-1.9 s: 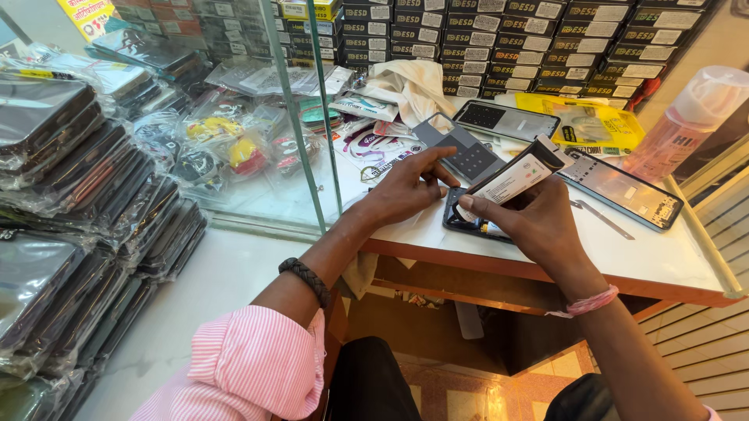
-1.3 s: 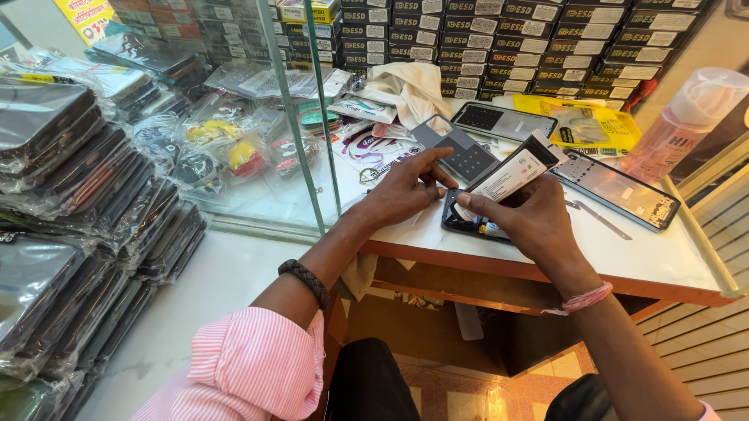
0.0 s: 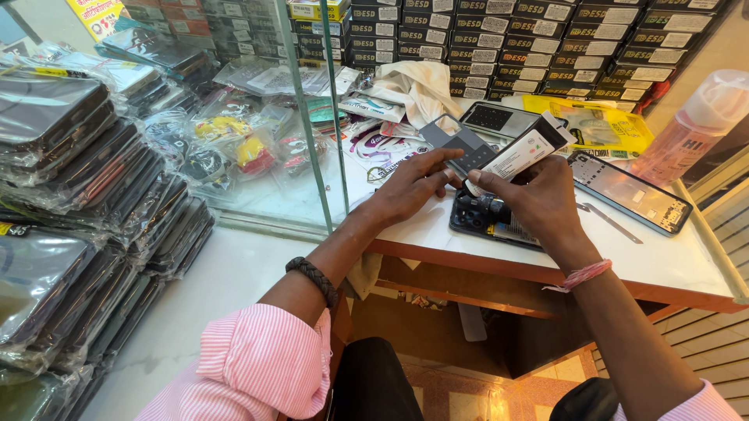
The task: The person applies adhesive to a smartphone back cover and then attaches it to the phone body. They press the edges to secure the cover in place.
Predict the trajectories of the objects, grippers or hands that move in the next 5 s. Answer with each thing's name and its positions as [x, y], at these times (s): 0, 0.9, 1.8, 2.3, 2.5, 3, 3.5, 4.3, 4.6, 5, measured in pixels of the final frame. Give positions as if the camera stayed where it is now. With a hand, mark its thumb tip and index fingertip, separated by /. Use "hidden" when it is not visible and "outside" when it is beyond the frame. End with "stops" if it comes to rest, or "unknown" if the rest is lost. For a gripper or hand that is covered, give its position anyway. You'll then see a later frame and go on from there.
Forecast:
glue tube with black nozzle: [520, 154] [521, 151] [534, 152] [535, 154] [537, 153] [540, 154] [540, 155] [543, 156] [547, 158] [551, 159]
left hand: [449, 172]/[461, 153] [449, 177]/[459, 152] [452, 178]/[461, 150] [451, 178]/[462, 151] [452, 179]/[461, 151] [453, 179]/[462, 149] [454, 181]/[462, 150] [444, 187]/[463, 149] stops
right hand: [474, 177]/[483, 168] [477, 171]/[488, 163] [486, 172]/[498, 166] [489, 172]/[504, 170] [489, 174]/[504, 173] [492, 174]/[505, 173] [494, 173]/[508, 173] [495, 174]/[509, 175] [498, 175]/[513, 175] [504, 178]/[517, 175]

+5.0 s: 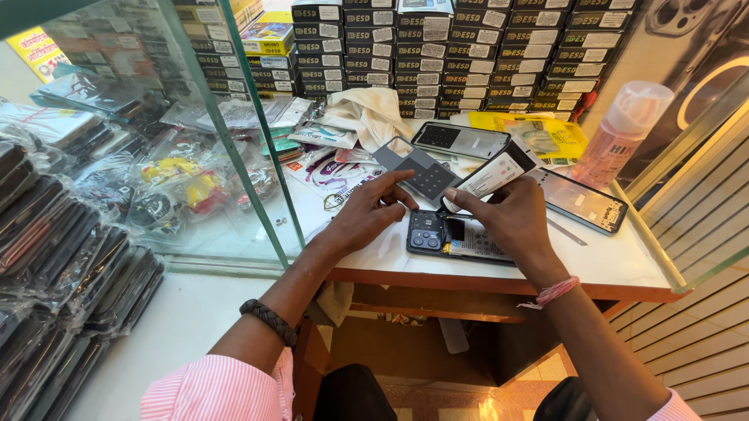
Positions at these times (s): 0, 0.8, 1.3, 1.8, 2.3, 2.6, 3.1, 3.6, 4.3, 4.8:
glue tube with black nozzle: [491, 174] [480, 175] [489, 178] [478, 175] [480, 180] [477, 183] [496, 186] [535, 189] [614, 196] [616, 199]
gray phone back cover: [417, 170] [417, 170] [417, 170] [417, 170] [417, 170] [417, 170] [417, 170] [417, 170] [423, 171] [425, 153]
left hand: [400, 210]/[411, 172] [398, 210]/[411, 173] [396, 208]/[412, 173] [396, 209]/[412, 173] [423, 242]/[418, 178] [422, 266]/[427, 172] [421, 262]/[425, 170] [422, 261]/[425, 176] [414, 166]/[355, 133] [389, 131]/[392, 137]
right hand: [451, 195]/[464, 191] [438, 200]/[452, 192] [448, 204]/[461, 199] [436, 197]/[450, 191] [437, 204]/[448, 193] [435, 205]/[446, 189] [450, 210]/[462, 199] [488, 196]/[500, 200] [620, 179]/[602, 187] [611, 183]/[597, 187]

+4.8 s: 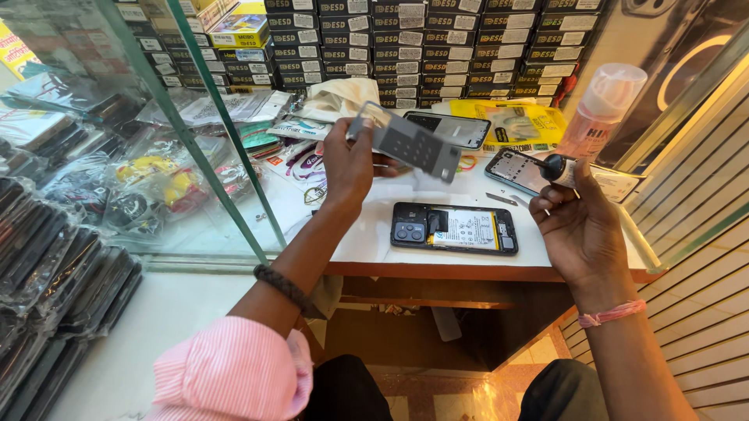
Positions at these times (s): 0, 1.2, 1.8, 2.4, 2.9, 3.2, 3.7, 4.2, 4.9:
glue tube with black nozzle: [594, 180] [592, 204] [528, 150] [569, 182] [550, 181] [553, 182] [550, 183] [546, 184] [538, 187]
gray phone back cover: [406, 143] [391, 195] [376, 150] [431, 226] [427, 234] stops
open phone body with exposed battery: [454, 228] [459, 230] [431, 171] [425, 172] stops
left hand: [368, 122]/[372, 128] [371, 177]/[380, 191] [357, 141]/[368, 144] [430, 205]/[434, 208] [431, 210]/[440, 209] [432, 209]/[442, 208] [430, 210]/[441, 208] [430, 209]/[440, 207] [427, 206]/[439, 203]
right hand: [589, 165]/[576, 169] [564, 190]/[559, 186] [503, 138]/[500, 134] [538, 175]/[542, 162] [511, 184]/[518, 168] [515, 177]/[523, 167] [512, 179]/[520, 169] [508, 185]/[514, 167] [500, 193]/[507, 171]

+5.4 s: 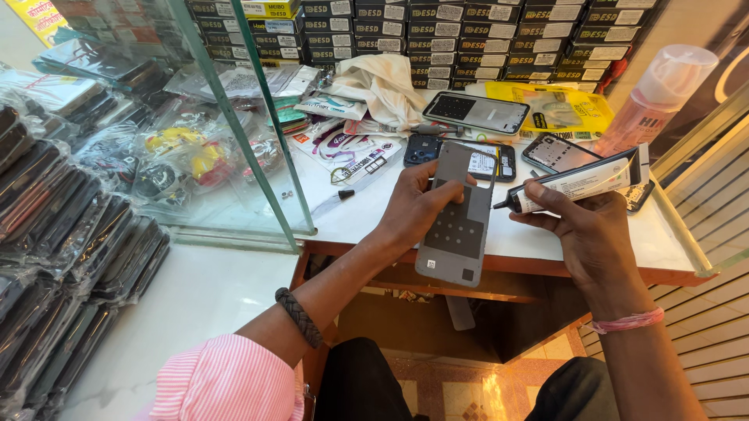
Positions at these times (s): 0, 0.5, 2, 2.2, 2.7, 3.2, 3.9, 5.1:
glue tube with black nozzle: [579, 182] [579, 184] [563, 192] [559, 194] [561, 191] [607, 177] [619, 173] [600, 175]
gray phone back cover: [456, 214] [454, 210] [450, 200] [447, 194] [443, 187] [441, 161] [454, 171] [447, 162]
left hand: [459, 186]/[471, 184] [454, 184]/[466, 180] [446, 176]/[457, 170] [439, 170]/[449, 167] [434, 166]/[440, 155] [440, 162]/[428, 154] [456, 174]/[444, 158] [447, 167]/[426, 146]
right hand: [538, 191]/[543, 168] [540, 192]/[542, 170] [528, 212]/[533, 187] [525, 215]/[527, 189] [528, 209]/[528, 186] [576, 172]/[576, 162] [583, 162]/[584, 151] [559, 178]/[561, 159]

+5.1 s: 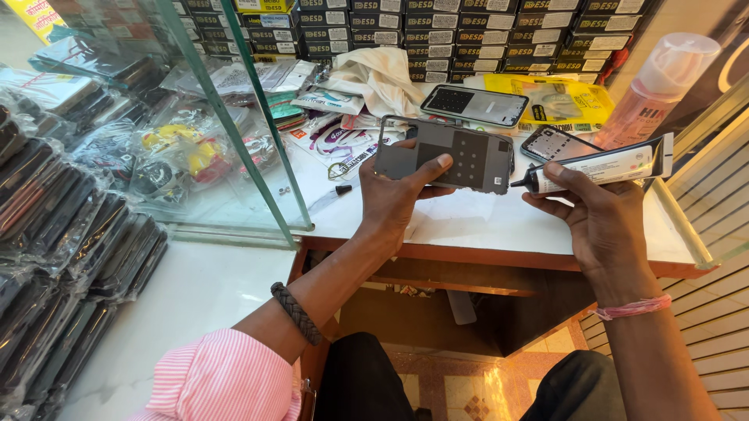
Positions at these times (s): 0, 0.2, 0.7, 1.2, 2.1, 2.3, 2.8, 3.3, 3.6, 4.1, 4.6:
glue tube with black nozzle: [600, 167] [598, 168] [590, 172] [630, 170] [628, 170] [627, 170] [615, 172] [605, 174] [596, 176] [584, 179] [565, 187]
gray phone back cover: [445, 156] [445, 155] [450, 155] [454, 153] [474, 167] [473, 168] stops
left hand: [445, 161]/[423, 140] [444, 160]/[426, 140] [450, 163]/[434, 141] [436, 155]/[429, 144] [464, 188]/[461, 174] stops
right hand: [558, 171]/[561, 151] [557, 173]/[560, 152] [546, 179]/[554, 152] [600, 158]/[598, 152] [580, 158]/[590, 142] [579, 158]/[590, 144] [568, 163]/[579, 149] [557, 170]/[571, 150] [548, 175]/[561, 152] [535, 183]/[544, 162] [516, 199]/[519, 177]

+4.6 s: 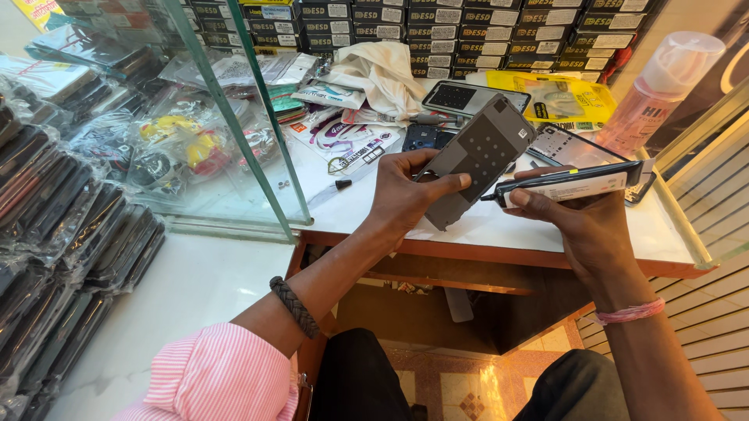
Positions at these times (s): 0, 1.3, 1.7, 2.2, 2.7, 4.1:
glue tube with black nozzle: [570, 186] [582, 178] [580, 178] [576, 181] [572, 182] [550, 197]
gray phone back cover: [473, 161] [443, 158] stops
left hand: [467, 181]/[461, 166] [454, 173]/[454, 157] [458, 177]/[457, 162] [457, 177]/[454, 162] [448, 169]/[446, 155] [455, 172]/[454, 160]
right hand: [521, 197]/[524, 175] [537, 184]/[546, 162] [534, 183]/[545, 160] [532, 191]/[545, 163] [528, 197]/[541, 168] [502, 219]/[507, 194]

